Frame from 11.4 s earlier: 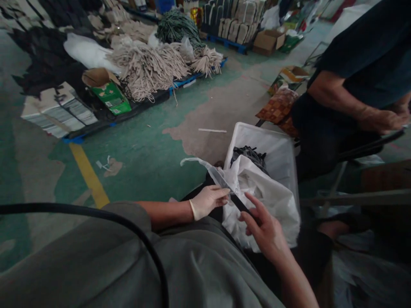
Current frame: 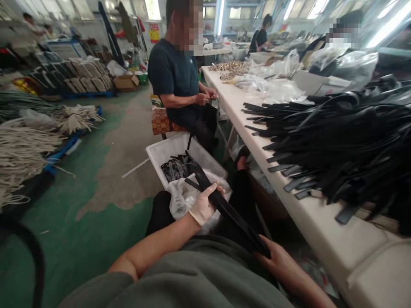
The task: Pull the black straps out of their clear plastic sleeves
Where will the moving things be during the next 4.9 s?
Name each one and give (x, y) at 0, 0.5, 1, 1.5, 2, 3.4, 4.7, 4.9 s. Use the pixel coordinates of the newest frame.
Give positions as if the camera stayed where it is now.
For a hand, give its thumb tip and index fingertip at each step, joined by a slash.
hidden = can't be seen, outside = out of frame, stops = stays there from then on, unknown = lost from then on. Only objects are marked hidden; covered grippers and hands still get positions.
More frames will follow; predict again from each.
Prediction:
bundle of black straps: (232, 217) (220, 201) (220, 201) (244, 197) (245, 203) (226, 187) (228, 180) (221, 188)
black strap: hidden hidden hidden (231, 202) (235, 200) (216, 184) (215, 190) (208, 202)
clear plastic sleeve: hidden hidden hidden hidden hidden hidden (100, 172) (109, 192)
left hand: (217, 182)/(216, 182) (226, 195)/(226, 197) (211, 201)/(210, 204) (197, 193)/(198, 198) (215, 209)/(210, 203) (206, 213)/(205, 217) (82, 168)/(94, 163) (140, 191)/(145, 190)
right hand: (253, 255)/(246, 246) (220, 233)/(218, 222) (216, 216)/(215, 222) (235, 207)/(234, 212) (236, 207)/(235, 210) (215, 188)/(217, 190) (217, 194)/(220, 196) (211, 206)/(216, 210)

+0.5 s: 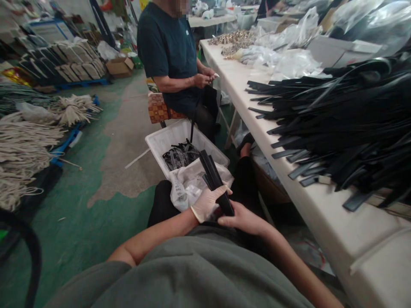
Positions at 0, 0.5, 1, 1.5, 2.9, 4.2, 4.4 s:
bundle of black straps: (220, 190) (220, 189) (246, 184) (246, 191) (226, 175) (229, 168) (221, 176)
black strap: hidden hidden (232, 190) (236, 187) (216, 173) (216, 178) (207, 191)
clear plastic sleeve: hidden hidden hidden hidden hidden (96, 165) (107, 184)
left hand: (226, 184)/(226, 186) (211, 190)/(210, 193) (197, 182)/(198, 187) (216, 196)/(211, 190) (205, 202)/(205, 205) (77, 162)/(88, 156) (139, 182)/(144, 181)
right hand: (220, 221)/(218, 210) (215, 205)/(215, 210) (235, 195)/(235, 200) (237, 195)/(236, 197) (215, 177)/(217, 178) (217, 182)/(221, 185) (211, 195)/(216, 198)

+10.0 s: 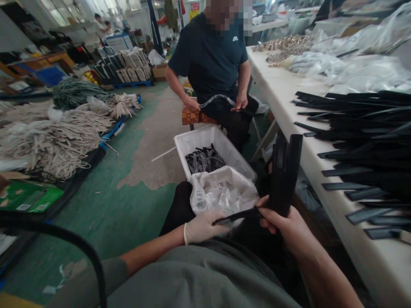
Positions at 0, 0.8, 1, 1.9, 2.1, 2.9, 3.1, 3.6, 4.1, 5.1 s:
bundle of black straps: (283, 181) (288, 158) (280, 185) (263, 182) (246, 180) (259, 176) (245, 177) (247, 196) (229, 205) (222, 201)
black strap: (238, 216) (218, 147) hidden hidden hidden hidden hidden hidden hidden hidden
clear plastic sleeve: (234, 217) (221, 149) hidden hidden hidden hidden hidden hidden hidden hidden
clear plastic sleeve: hidden hidden hidden hidden hidden (231, 216) (226, 211) (159, 130) (183, 192) (183, 198)
left hand: (228, 226)/(228, 228) (211, 144)/(209, 150) (225, 196)/(216, 199) (218, 193)/(225, 194) (219, 191)/(226, 193) (217, 199)/(223, 204) (231, 221)/(229, 228) (116, 90)/(123, 88) (197, 194)/(200, 197) (211, 201)/(210, 205)
right hand: (256, 206)/(257, 205) (267, 169)/(268, 169) (261, 195)/(261, 195) (244, 200)/(240, 192) (231, 199)/(229, 194) (235, 200)/(236, 197) (229, 200)/(229, 198) (248, 203)/(235, 204) (225, 227)/(231, 235) (220, 221)/(222, 222)

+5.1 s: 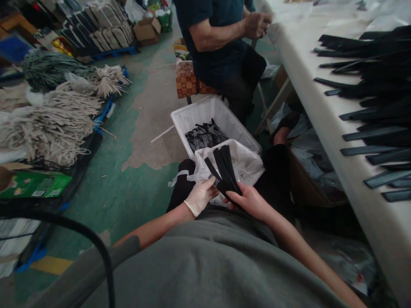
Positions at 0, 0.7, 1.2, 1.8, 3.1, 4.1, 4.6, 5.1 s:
bundle of black straps: (228, 175) (243, 169) (246, 176) (238, 169) (209, 164) (210, 166) (214, 164) (214, 161)
black strap: (215, 172) (228, 191) (226, 191) (220, 187) (207, 182) (206, 185) (213, 190) (211, 182)
clear plastic sleeve: (186, 175) (187, 165) (183, 164) (177, 163) (183, 162) (189, 173) (195, 174) (209, 181)
left hand: (216, 176)/(215, 180) (218, 178)/(219, 181) (206, 171)/(207, 175) (204, 173)/(211, 174) (199, 171)/(202, 174) (201, 173)/(207, 178) (201, 168)/(207, 172) (201, 167)/(208, 170)
right hand: (227, 194)/(228, 195) (236, 185)/(237, 183) (240, 201)/(244, 202) (228, 192)/(234, 195) (209, 183)/(213, 184) (209, 184)/(215, 187) (210, 184)/(213, 185) (212, 181)/(217, 186)

